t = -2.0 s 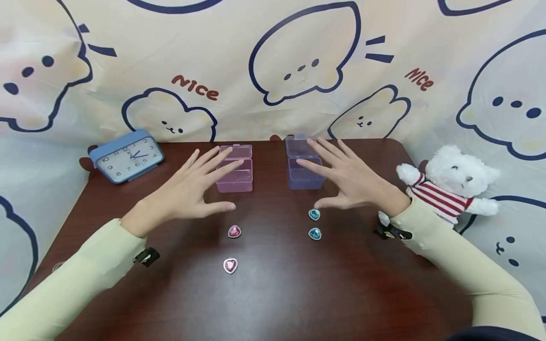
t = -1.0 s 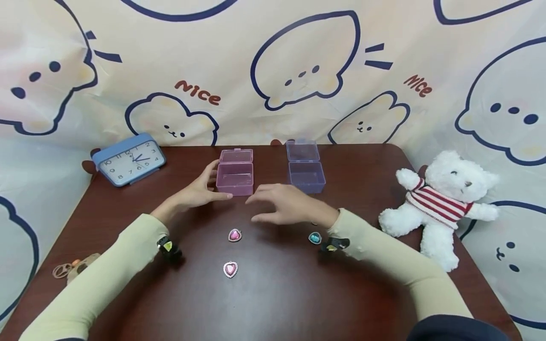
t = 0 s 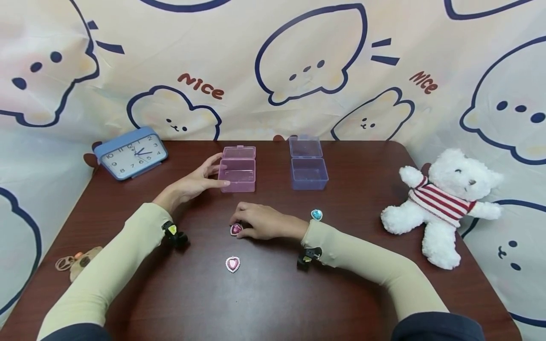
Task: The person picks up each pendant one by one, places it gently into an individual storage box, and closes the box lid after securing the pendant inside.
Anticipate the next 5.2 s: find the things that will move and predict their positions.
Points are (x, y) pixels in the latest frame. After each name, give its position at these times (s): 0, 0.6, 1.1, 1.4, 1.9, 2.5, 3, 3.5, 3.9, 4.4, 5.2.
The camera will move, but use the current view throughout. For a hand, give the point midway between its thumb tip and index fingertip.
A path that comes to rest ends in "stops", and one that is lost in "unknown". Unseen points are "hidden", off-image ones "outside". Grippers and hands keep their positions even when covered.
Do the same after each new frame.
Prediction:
pink heart pendant: (236, 229) (238, 218) (243, 184) (244, 168) (243, 164) (242, 169) (239, 172) (235, 174) (232, 175) (232, 183) (232, 183)
right hand: (227, 231) (230, 219) (235, 186) (237, 171) (236, 167) (234, 170) (231, 173) (227, 176) (225, 177) (226, 178) (231, 216)

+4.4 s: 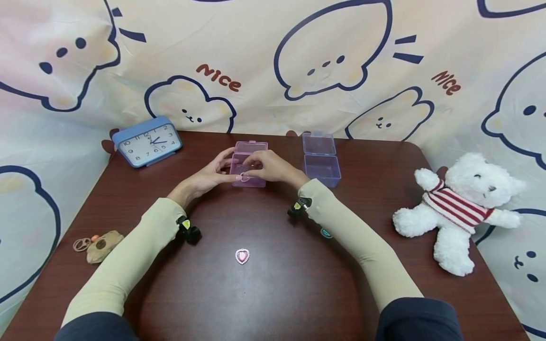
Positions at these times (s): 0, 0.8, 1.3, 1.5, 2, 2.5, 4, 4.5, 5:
pink heart pendant: (242, 256) (242, 256) (242, 256) (242, 256) (242, 255) (243, 254) (263, 165) (262, 161) (259, 166)
right hand: (238, 171) (244, 209) (238, 253) (235, 257) (233, 258) (236, 256) (257, 168) (256, 163) (252, 167)

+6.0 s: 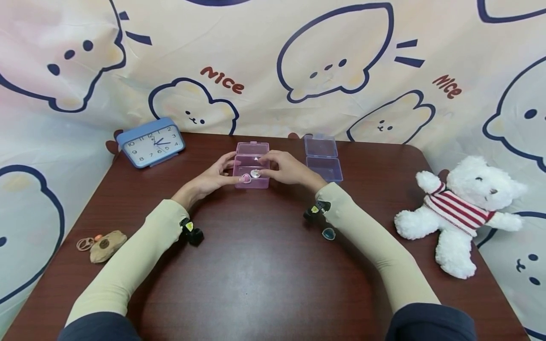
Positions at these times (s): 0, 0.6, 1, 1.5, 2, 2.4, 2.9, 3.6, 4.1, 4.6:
blue heart pendant: (329, 214) (329, 214) (329, 214) (329, 214) (329, 214) (329, 214) (331, 212) (332, 210) (336, 198) (336, 178)
left hand: (233, 164) (230, 160) (239, 142) (307, 166) (312, 164) (311, 163) unknown
right hand: (254, 168) (282, 169) (315, 180) (334, 196) (329, 213) (324, 216) (324, 214) (324, 212) (328, 200) (329, 180)

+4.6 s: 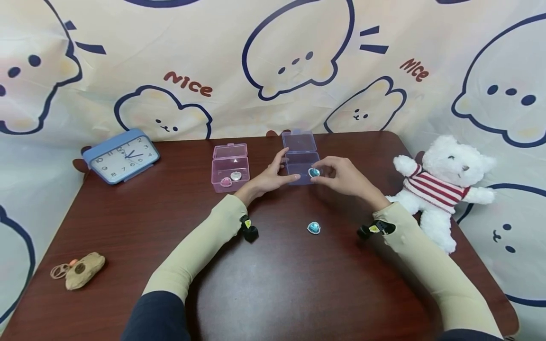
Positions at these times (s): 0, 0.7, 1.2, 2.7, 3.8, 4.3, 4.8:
blue heart pendant: (314, 227) (314, 227) (314, 227) (314, 227) (315, 226) (314, 221) (315, 196)
right hand: (307, 175) (305, 165) (302, 166) (313, 200) (306, 232) (306, 224) (306, 198)

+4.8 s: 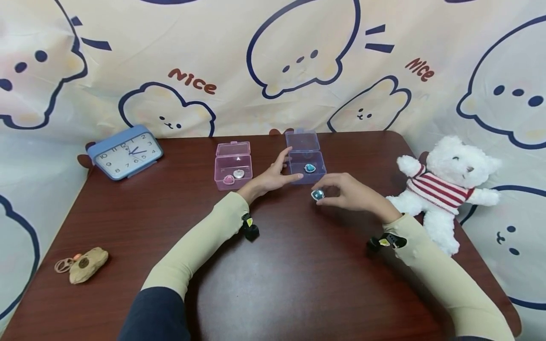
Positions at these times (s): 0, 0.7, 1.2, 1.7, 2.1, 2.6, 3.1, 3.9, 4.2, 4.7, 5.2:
blue heart pendant: (317, 195) (315, 161) (308, 163) (303, 170) (300, 173) stops
right hand: (309, 197) (307, 164) (300, 165) (297, 166) (298, 165) (310, 141) (313, 143) (314, 135) (314, 133) (313, 142) (312, 156)

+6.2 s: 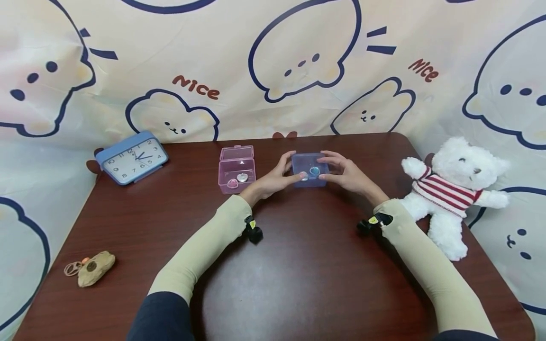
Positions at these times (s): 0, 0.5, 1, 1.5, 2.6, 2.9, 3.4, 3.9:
left hand: (294, 162) (280, 155) (203, 171) (212, 172) stops
right hand: (313, 169) (294, 160) (247, 145) (247, 147) (239, 136) (235, 136) (235, 142) (237, 153)

